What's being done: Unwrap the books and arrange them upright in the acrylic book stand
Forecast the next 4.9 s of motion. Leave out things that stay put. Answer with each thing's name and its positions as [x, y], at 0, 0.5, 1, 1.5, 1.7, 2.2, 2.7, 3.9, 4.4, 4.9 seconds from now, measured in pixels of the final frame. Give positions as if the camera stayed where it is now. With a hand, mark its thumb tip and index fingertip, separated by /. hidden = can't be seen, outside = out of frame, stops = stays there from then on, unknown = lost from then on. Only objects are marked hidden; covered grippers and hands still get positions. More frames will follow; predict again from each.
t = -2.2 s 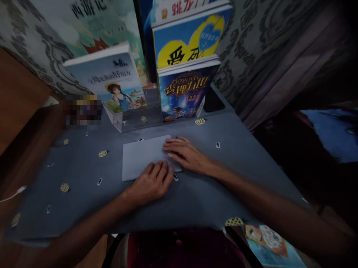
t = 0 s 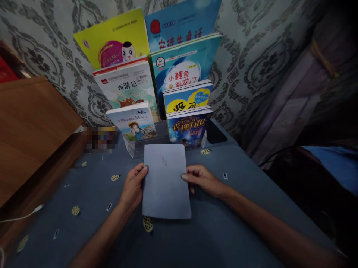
gray notebook: [166, 180] [170, 184] [172, 185] stops
right hand: [181, 176]/[183, 182] [178, 176]/[184, 181] [181, 175]/[182, 175] [159, 184]/[151, 177] [171, 171]/[164, 165] [176, 167]/[170, 160] [176, 167]/[170, 160] [177, 167]/[170, 160] [183, 157]/[176, 148] [185, 158]/[177, 149]

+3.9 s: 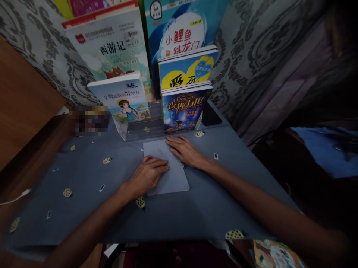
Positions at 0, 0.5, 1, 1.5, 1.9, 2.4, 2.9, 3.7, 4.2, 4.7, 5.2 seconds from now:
left hand: [161, 172]/[171, 170] [167, 148]/[175, 144] [167, 147]/[174, 144] [167, 149]/[176, 146] [172, 164]/[182, 162] [173, 190]/[191, 191] [162, 172]/[173, 168] [145, 153]/[148, 147] stops
right hand: [170, 149]/[164, 143] [177, 139]/[170, 130] [179, 139]/[171, 131] [178, 142]/[169, 137] [175, 146]/[170, 138] [174, 146]/[170, 138] [174, 147]/[170, 141] [148, 167]/[143, 165] [150, 197]/[142, 196] [156, 178]/[147, 172] [164, 157]/[162, 144]

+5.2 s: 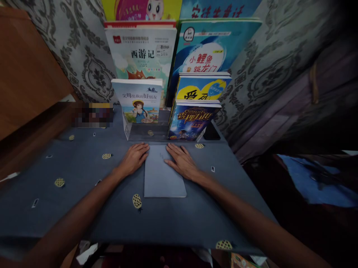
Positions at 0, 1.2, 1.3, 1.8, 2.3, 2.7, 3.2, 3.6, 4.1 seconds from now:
gray notebook: [163, 170] [164, 170] [164, 170] [164, 164] [160, 145] [155, 140] [156, 152] [156, 154] [156, 156]
left hand: [147, 154]/[150, 148] [151, 157]/[150, 151] [154, 160]/[155, 156] [154, 154]/[155, 148] [145, 137]/[146, 130] [139, 136]/[142, 131] [140, 145]/[145, 142] [139, 144]/[144, 142] [148, 154]/[147, 143]
right hand: [165, 161]/[164, 148] [175, 199]/[171, 162] [176, 200]/[171, 162] [177, 173]/[173, 157] [176, 149]/[172, 143] [169, 149]/[167, 147] [170, 159]/[168, 158] [171, 159]/[167, 158] [170, 160]/[166, 156]

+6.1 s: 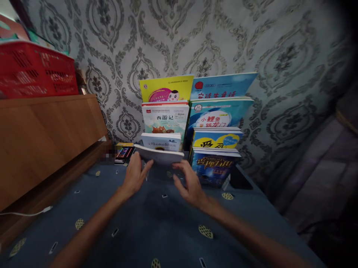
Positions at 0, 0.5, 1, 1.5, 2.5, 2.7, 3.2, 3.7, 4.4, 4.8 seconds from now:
gray notebook: [160, 159] [158, 142] [160, 145] [160, 150] stops
left hand: [151, 160]/[147, 155] [149, 141]/[147, 139] [150, 145]/[148, 148] [149, 148]/[147, 145] [149, 147]/[148, 147] [149, 147]/[148, 147] [149, 149]/[147, 147] [137, 161]/[136, 153] [127, 159]/[125, 153] [126, 160]/[125, 156]
right hand: [175, 175]/[172, 167] [173, 155]/[170, 148] [173, 157]/[171, 150] [170, 164]/[169, 150] [173, 160]/[173, 146] [173, 160]/[173, 147] [174, 163]/[173, 149] [177, 176]/[174, 162] [178, 215]/[170, 207] [179, 218]/[171, 210]

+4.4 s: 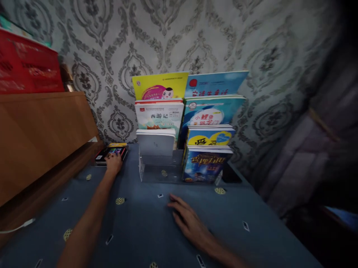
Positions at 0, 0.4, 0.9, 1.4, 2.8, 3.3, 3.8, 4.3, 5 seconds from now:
black book with colorful pictures and red trim: [112, 155] [114, 156] [112, 161] [108, 182] [199, 236] [198, 227] [199, 227] [209, 232] [214, 235]
left hand: [121, 160]/[119, 154] [119, 161]/[118, 156] [116, 169]/[117, 161] [107, 194]/[112, 182] [168, 226]/[175, 216] [164, 204]/[169, 199] [165, 203]/[169, 198] [187, 210]/[192, 203] outside
right hand: [175, 213]/[167, 206] [176, 216]/[167, 210] [175, 213]/[167, 209] [173, 212]/[166, 209] [182, 206]/[172, 198] [171, 210]/[164, 194] [196, 201]/[186, 190] stops

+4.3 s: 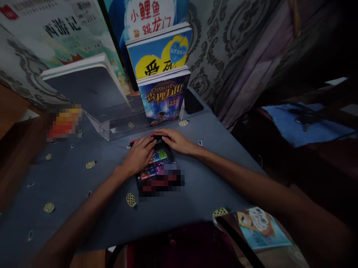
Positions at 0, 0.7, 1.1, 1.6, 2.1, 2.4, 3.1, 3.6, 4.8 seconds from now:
left hand: [153, 149]/[158, 142] [171, 183]/[184, 179] [172, 186]/[185, 181] [167, 182]/[180, 180] [135, 150]/[141, 148] [134, 150]/[141, 148] [135, 151]/[141, 148] [135, 151]/[141, 149] [153, 141]/[162, 138]
right hand: [162, 138]/[152, 133] [162, 140]/[151, 133] [161, 142]/[151, 136] [161, 142]/[151, 137] [149, 159]/[141, 158] [140, 188]/[131, 183] [155, 208]/[140, 205] [187, 190]/[170, 186] [164, 143]/[157, 138]

